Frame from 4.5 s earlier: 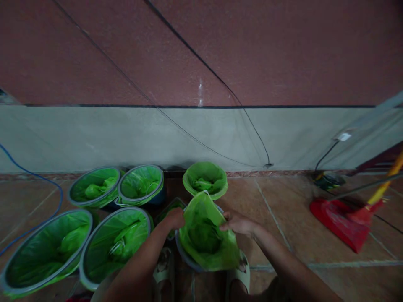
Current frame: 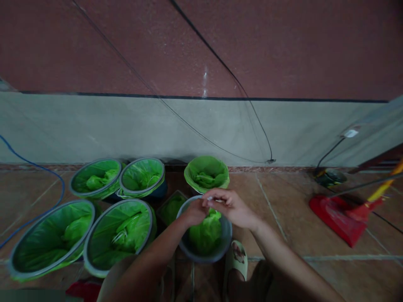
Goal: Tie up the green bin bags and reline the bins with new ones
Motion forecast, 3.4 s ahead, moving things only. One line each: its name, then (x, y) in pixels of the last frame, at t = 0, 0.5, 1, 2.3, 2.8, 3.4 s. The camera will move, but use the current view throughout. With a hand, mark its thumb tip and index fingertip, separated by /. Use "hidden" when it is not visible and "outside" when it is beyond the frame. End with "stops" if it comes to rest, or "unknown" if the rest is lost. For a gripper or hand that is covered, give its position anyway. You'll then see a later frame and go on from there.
right hand: (208, 202)/(204, 200) (215, 201)/(214, 198) (212, 210)/(210, 209) (219, 203)/(218, 208) (211, 208)/(213, 213) (209, 193)/(207, 199)

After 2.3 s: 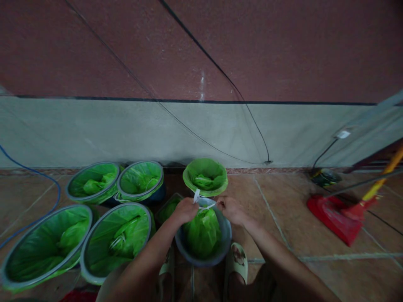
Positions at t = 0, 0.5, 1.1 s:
right hand: (218, 205)/(217, 210) (210, 210)/(212, 215) (209, 196)/(206, 201)

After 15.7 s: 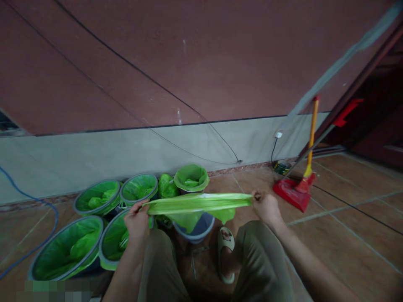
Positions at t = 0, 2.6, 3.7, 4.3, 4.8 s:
empty green bin bag: (198, 206) (260, 234) (241, 257) (234, 245) (217, 244)
left hand: (149, 203)/(147, 201) (210, 223)/(210, 226) (197, 225)/(195, 225) (171, 206)/(172, 194) (164, 204)/(161, 187)
right hand: (252, 198)/(251, 198) (277, 275)/(253, 253) (286, 235)/(280, 226) (308, 243)/(290, 217) (282, 228)/(279, 229)

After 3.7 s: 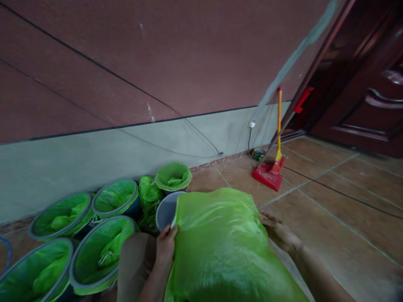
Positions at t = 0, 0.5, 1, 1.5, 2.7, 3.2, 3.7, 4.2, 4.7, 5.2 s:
empty green bin bag: (224, 247) (210, 241) (195, 243) (191, 224) (182, 216) (181, 218) (186, 215) (187, 212) (183, 213) (184, 221)
left hand: (178, 226)/(176, 226) (139, 216)/(142, 201) (132, 214)/(130, 195) (131, 230)/(130, 205) (176, 214)/(175, 200) (172, 215)/(177, 211) (168, 206)/(171, 211) (154, 210)/(156, 214) (163, 199)/(163, 192) (172, 223)/(169, 227)
right hand: (260, 217)/(256, 210) (275, 224)/(260, 202) (254, 213)/(253, 214) (229, 192)/(231, 195) unknown

